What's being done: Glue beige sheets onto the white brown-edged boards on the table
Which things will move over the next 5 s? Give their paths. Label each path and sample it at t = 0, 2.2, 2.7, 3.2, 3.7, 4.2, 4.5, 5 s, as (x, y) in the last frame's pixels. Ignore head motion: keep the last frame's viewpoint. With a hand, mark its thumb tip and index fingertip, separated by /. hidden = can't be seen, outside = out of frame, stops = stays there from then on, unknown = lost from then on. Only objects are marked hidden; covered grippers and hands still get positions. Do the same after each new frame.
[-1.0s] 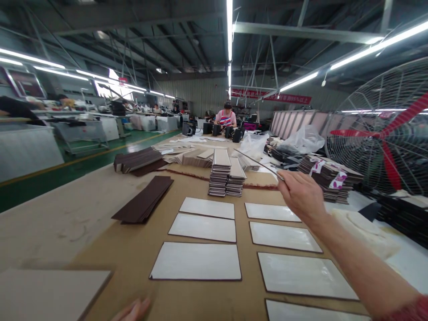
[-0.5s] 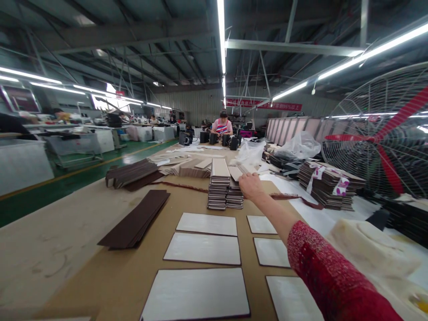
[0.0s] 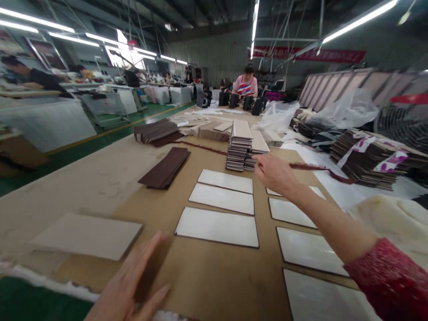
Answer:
white brown-edged board: (217, 226) (217, 226) (217, 226) (216, 264) (217, 260) (215, 260) (214, 260) (215, 257)
beige sheet: (88, 235) (133, 242) (225, 278) (229, 258) (216, 262) (215, 260) (215, 258) (211, 260)

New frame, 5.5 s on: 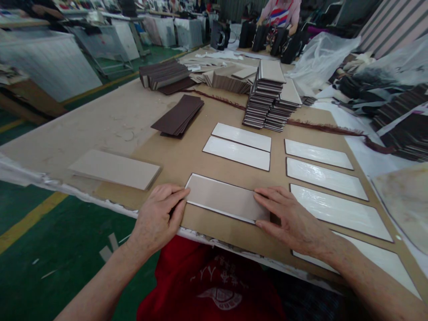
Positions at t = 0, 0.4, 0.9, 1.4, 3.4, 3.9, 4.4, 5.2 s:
white brown-edged board: (225, 199) (224, 198) (222, 199) (224, 199) (295, 83) (293, 88) stops
white brown-edged board: (237, 153) (237, 153) (237, 153) (237, 153) (237, 153) (237, 153) (241, 153) (228, 198)
beige sheet: (226, 198) (224, 197) (222, 198) (224, 199) (295, 82) (293, 87) stops
left hand: (184, 201)/(191, 192) (185, 201)/(192, 193) (188, 204)/(194, 195) (204, 227)/(203, 195) unknown
right hand: (261, 218)/(252, 198) (261, 222)/(253, 199) (253, 224)/(251, 200) (254, 235)/(250, 208) (303, 96)/(299, 99) (300, 118)/(293, 114) (277, 169)/(272, 154) unknown

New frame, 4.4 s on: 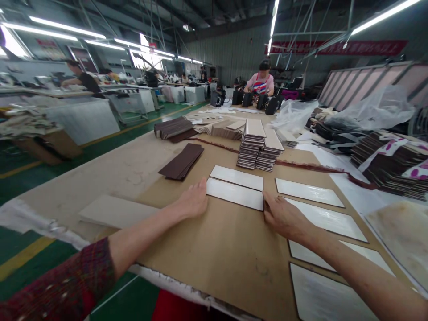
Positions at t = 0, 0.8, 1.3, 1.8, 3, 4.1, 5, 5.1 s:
white brown-edged board: (235, 193) (223, 243) (223, 243) (223, 243) (225, 240) (229, 250) stops
beige sheet: (120, 212) (120, 212) (125, 214) (137, 210) (244, 223) (228, 245) (225, 246) (220, 246)
left hand: (206, 197)/(205, 180) (145, 238)/(160, 204) (122, 232)/(146, 205) (143, 228)/(158, 197) (188, 242)/(196, 210) (182, 253)/(189, 214) (183, 253)/(192, 221) (182, 252)/(193, 224)

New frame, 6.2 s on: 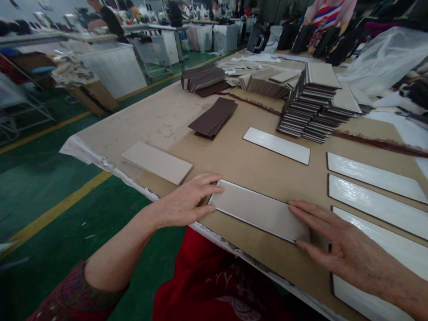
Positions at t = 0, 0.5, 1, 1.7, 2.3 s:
white brown-edged board: (256, 211) (253, 210) (252, 209) (256, 211) (245, 230)
beige sheet: (258, 210) (255, 209) (253, 208) (256, 210) (245, 230)
left hand: (213, 207)/(225, 193) (217, 206)/(224, 193) (216, 205)/(223, 193) (228, 225)/(235, 205) (212, 242)/(231, 211)
right hand: (303, 236)/(288, 207) (303, 238)/(288, 208) (304, 241)/(286, 214) (297, 251)/(291, 226) (290, 310)/(279, 258)

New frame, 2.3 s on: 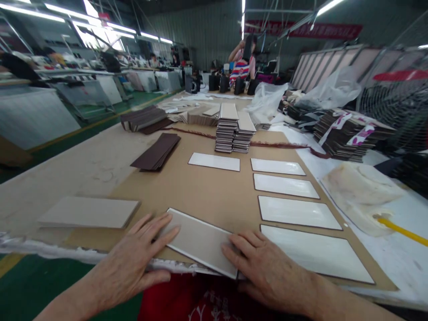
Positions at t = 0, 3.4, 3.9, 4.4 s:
white brown-edged board: (199, 242) (246, 121) stops
beige sheet: (199, 242) (246, 120) stops
beige sheet: (89, 212) (89, 212) (93, 210) (123, 202)
left hand: (168, 269)/(180, 229) (101, 224)/(113, 194) (96, 224)/(115, 198) (131, 216)/(136, 188)

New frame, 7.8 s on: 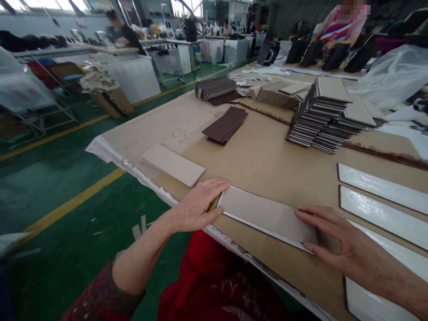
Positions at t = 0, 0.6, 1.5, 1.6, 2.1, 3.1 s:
white brown-edged board: (265, 219) (258, 215) (255, 213) (254, 213) (253, 213) (247, 237)
beige sheet: (266, 217) (262, 214) (259, 213) (257, 212) (257, 212) (254, 241)
left hand: (223, 210)/(234, 185) (223, 209)/(233, 193) (223, 209)/(231, 194) (223, 210)/(231, 195) (232, 229)/(238, 205) (215, 225)/(230, 200)
right hand: (307, 241)/(295, 213) (308, 244)/(293, 217) (307, 245)/(292, 220) (305, 244)/(292, 220) (289, 255)/(283, 224) (300, 296)/(283, 268)

